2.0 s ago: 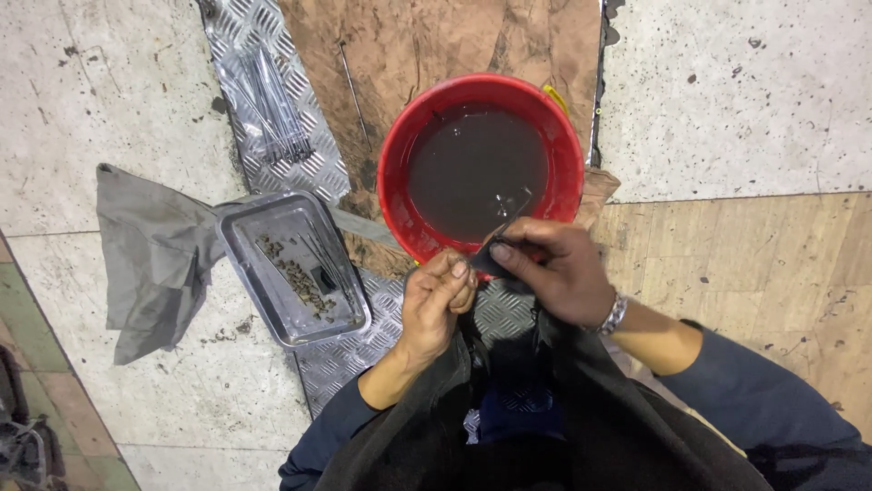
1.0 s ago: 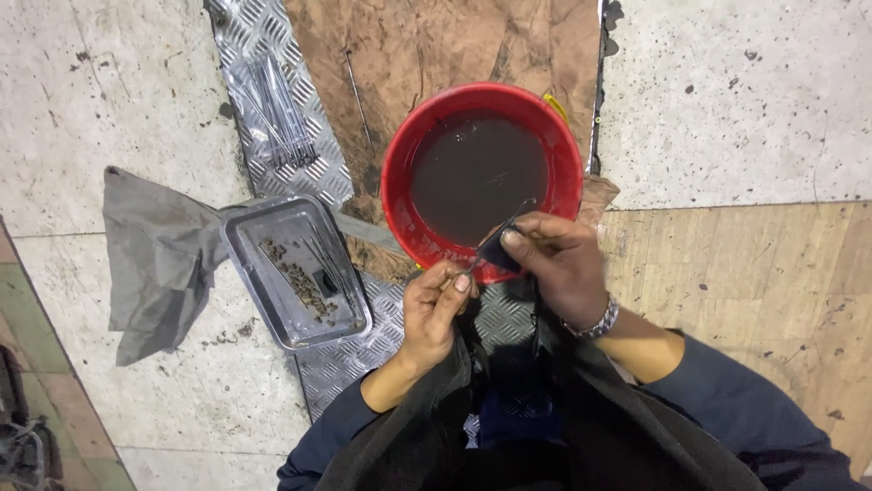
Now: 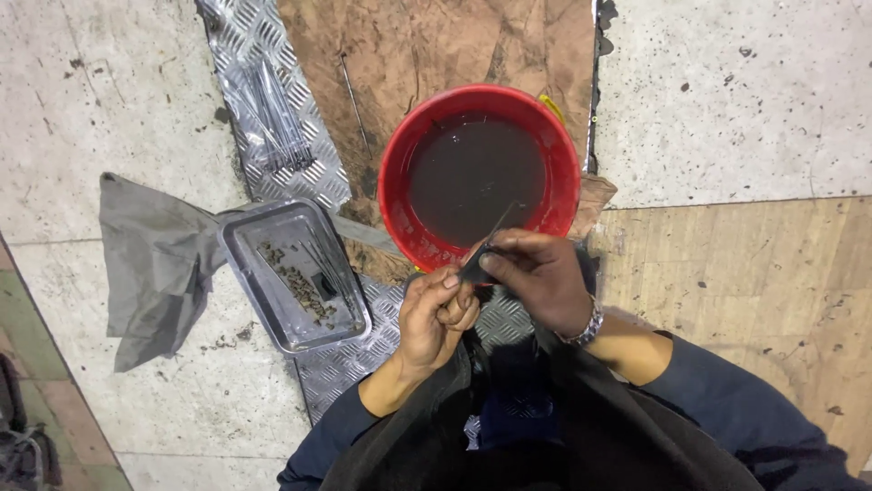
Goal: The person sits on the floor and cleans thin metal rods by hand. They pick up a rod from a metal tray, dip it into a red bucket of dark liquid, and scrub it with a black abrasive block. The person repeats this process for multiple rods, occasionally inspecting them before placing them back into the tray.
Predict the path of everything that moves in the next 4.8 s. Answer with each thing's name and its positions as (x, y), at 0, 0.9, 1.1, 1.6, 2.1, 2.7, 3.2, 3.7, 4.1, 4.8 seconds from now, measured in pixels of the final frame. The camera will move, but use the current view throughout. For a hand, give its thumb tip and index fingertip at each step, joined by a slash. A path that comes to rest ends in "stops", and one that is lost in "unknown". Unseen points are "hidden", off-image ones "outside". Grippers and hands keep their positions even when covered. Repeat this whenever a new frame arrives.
black abrasive block: (478, 263) (515, 225) (485, 264) (491, 248) (498, 230) (490, 230) (500, 190) (502, 190) (532, 172) (494, 237)
thin metal spoke: (484, 244) (487, 255) (486, 245) (406, 197) hidden hidden hidden hidden hidden hidden
thin metal spoke: hidden hidden hidden hidden hidden hidden (451, 197) (474, 205) (466, 159) (475, 229)
left hand: (454, 277)/(462, 301) (454, 289)/(462, 310) (456, 278)/(479, 287) (373, 185)/(372, 176) (270, 232)/(264, 230) (316, 260)/(314, 264) (435, 203)/(446, 166) (451, 212)/(464, 213) (451, 205)/(454, 180) (457, 246)/(455, 237)
right hand: (470, 266)/(484, 260) (516, 218)/(521, 223) (477, 262)/(494, 269) (493, 254)/(490, 247) (490, 238)/(501, 225) (481, 239)/(494, 229) (511, 209)/(501, 184) (508, 202)/(502, 177) (526, 163)/(521, 155) (488, 233)/(492, 224)

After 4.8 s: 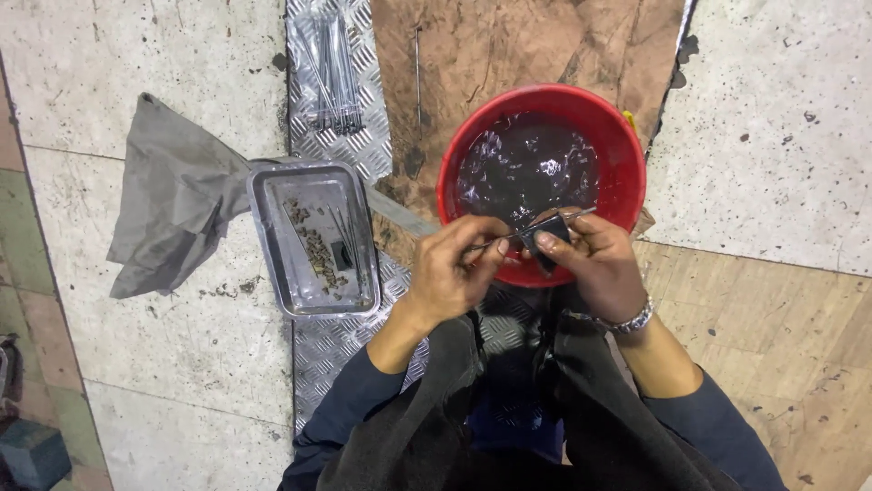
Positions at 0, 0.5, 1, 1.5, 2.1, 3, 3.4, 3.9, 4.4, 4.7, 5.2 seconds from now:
black abrasive block: (545, 241) (594, 231) (556, 253) (568, 248) (599, 231) (586, 237) stops
thin metal spoke: (531, 229) (557, 235) (558, 238) (553, 239) (538, 242) (532, 244) (533, 243) (540, 241) stops
thin metal spoke: (418, 75) (418, 75) (418, 75) (418, 75) (418, 75) (423, 82) (411, 152) (459, 163) (471, 166) (466, 171) (475, 173)
left hand: (513, 242)/(513, 233) (513, 255)/(518, 260) (517, 252)/(523, 263) (519, 253)/(524, 258) (401, 109)/(399, 106) (430, 120)/(414, 114) (426, 199)/(422, 171) (471, 237)/(468, 201) (477, 245)/(474, 210) (478, 245)/(481, 210) (481, 248)/(487, 213)
right hand: (541, 236)/(545, 229) (606, 218)/(599, 232) (573, 240)/(578, 245) (568, 242)/(575, 246) (599, 216)/(595, 224) (591, 222)/(586, 232) (585, 220)/(581, 231) stops

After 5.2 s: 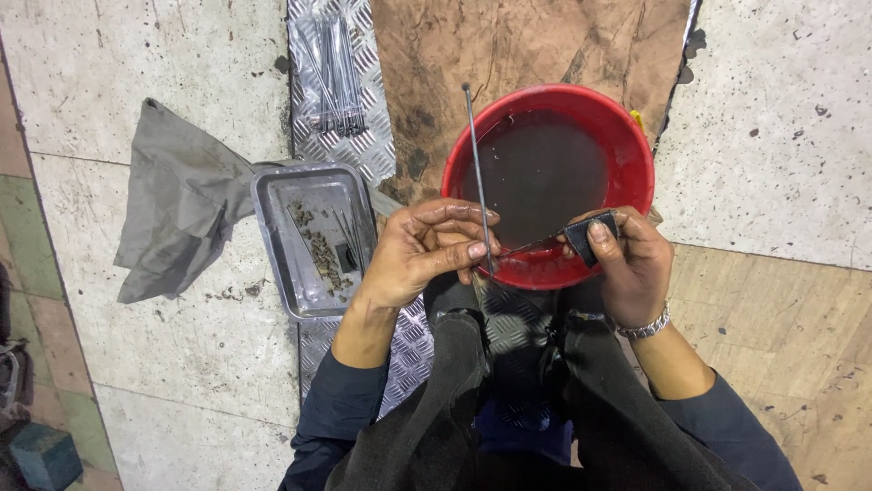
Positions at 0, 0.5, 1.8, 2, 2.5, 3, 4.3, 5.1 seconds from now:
black abrasive block: (590, 236) (590, 237) (591, 237) (591, 237) (591, 237) (592, 236) (592, 245) (557, 262)
thin metal spoke: (546, 240) (546, 241) (542, 245) (542, 245) (542, 245) (544, 245) (554, 249) (570, 253)
thin metal spoke: (478, 175) (498, 171) (552, 107) (544, 104) (546, 106) (550, 114) hidden hidden
left hand: (485, 250)/(491, 214) (486, 259)/(489, 220) (541, 187)/(524, 140) (539, 182)/(520, 144) (538, 181)/(525, 139) (526, 197)/(521, 147) (506, 261)/(515, 283) (510, 271)/(514, 286)
right hand: (591, 222)/(584, 235) (587, 221)/(578, 232) (592, 223)/(580, 228) (591, 222)/(578, 227) (591, 222)/(578, 228) (593, 221)/(576, 234) (601, 237)/(607, 244) (556, 262)/(546, 257)

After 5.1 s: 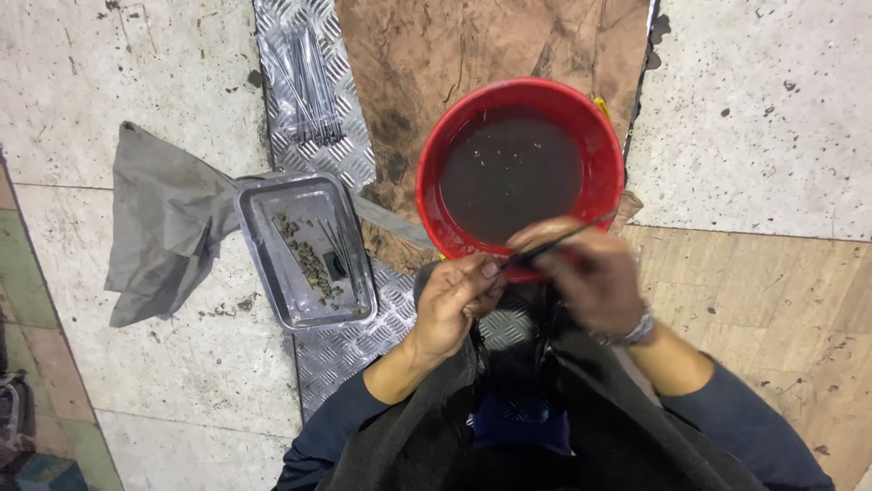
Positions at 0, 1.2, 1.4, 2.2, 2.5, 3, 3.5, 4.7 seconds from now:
black abrasive block: (534, 255) (572, 255) (544, 280) (523, 268) (532, 262) (525, 280) (548, 273) (563, 266)
thin metal spoke: (548, 245) (567, 262) (564, 264) (540, 251) (547, 250) (549, 259) (556, 266) (557, 272)
left hand: (491, 267)/(497, 282) (516, 301)/(492, 338) (521, 296)/(499, 328) (495, 285)/(478, 300) (495, 277)/(487, 312) (490, 279)/(470, 316) (504, 286)/(477, 321) (515, 311)/(479, 342)
right hand: (533, 255)/(524, 251) (573, 256)/(569, 266) (539, 278)/(537, 280) (523, 266)/(521, 267) (533, 264)/(530, 262) (525, 276)/(520, 277) (552, 272)/(541, 269) (565, 273)/(548, 271)

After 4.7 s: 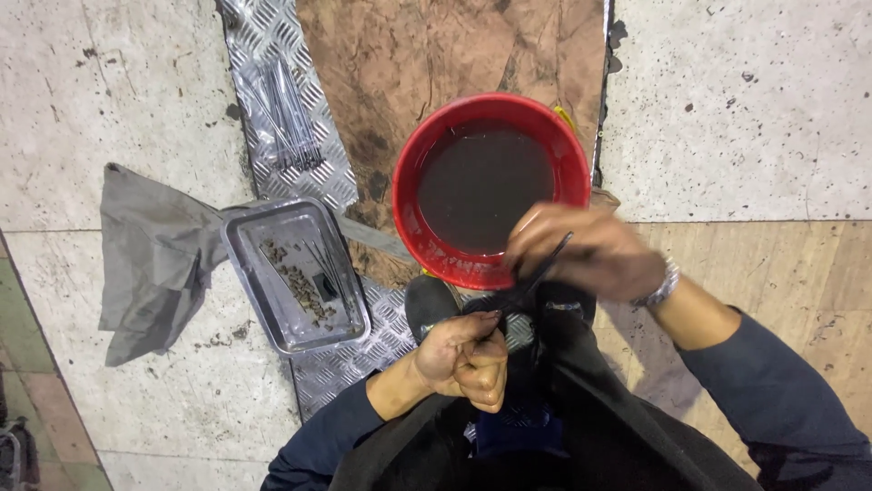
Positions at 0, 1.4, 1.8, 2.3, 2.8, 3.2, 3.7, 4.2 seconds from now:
black abrasive block: (535, 269) (546, 250) (511, 284) (516, 258) (528, 246) (510, 252) (491, 248) (492, 258)
thin metal spoke: (533, 276) (528, 273) (517, 273) (509, 266) (520, 239) (501, 246) (475, 228) (492, 222)
left hand: (496, 317)/(464, 350) (494, 307)/(464, 345) (490, 329)/(452, 348) (490, 332)/(439, 348) (479, 276)/(486, 276) (490, 260)/(492, 244) (488, 254)/(476, 226) (480, 261)/(461, 218)
right hand: (538, 276)/(522, 275) (553, 244)/(531, 253) (511, 278)/(504, 284) (513, 262)/(509, 273) (528, 235)/(530, 256) (519, 248)/(527, 260) (497, 265)/(483, 245) (496, 260)/(491, 250)

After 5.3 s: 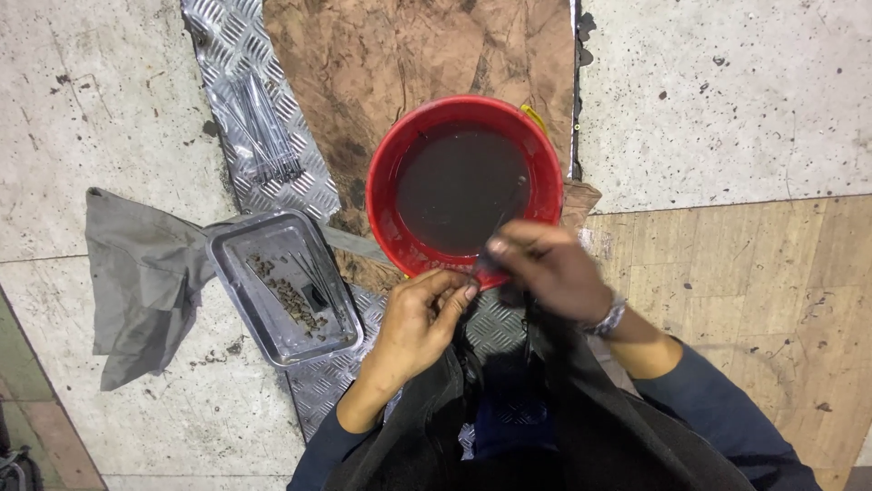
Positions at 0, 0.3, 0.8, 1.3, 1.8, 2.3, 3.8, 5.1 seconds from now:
black abrasive block: (492, 255) (538, 227) (538, 224) (506, 263) (498, 262) (499, 258) (529, 228) (521, 230)
thin metal spoke: (489, 251) (509, 254) (505, 256) (493, 269) (488, 269) (490, 267) (502, 258) (499, 254)
left hand: (477, 290)/(475, 292) (491, 309)/(499, 298) (477, 309)/(486, 293) (467, 310)/(490, 315) (459, 310)/(481, 327) (464, 318)/(488, 332) (470, 317)/(481, 329) (464, 313)/(485, 323)
right hand: (489, 242)/(489, 258) (526, 201)/(524, 220) (532, 210)/(532, 222) (506, 258)/(509, 260) (495, 260)/(499, 263) (499, 249)/(499, 264) (519, 215)/(515, 218) (520, 225)/(514, 236)

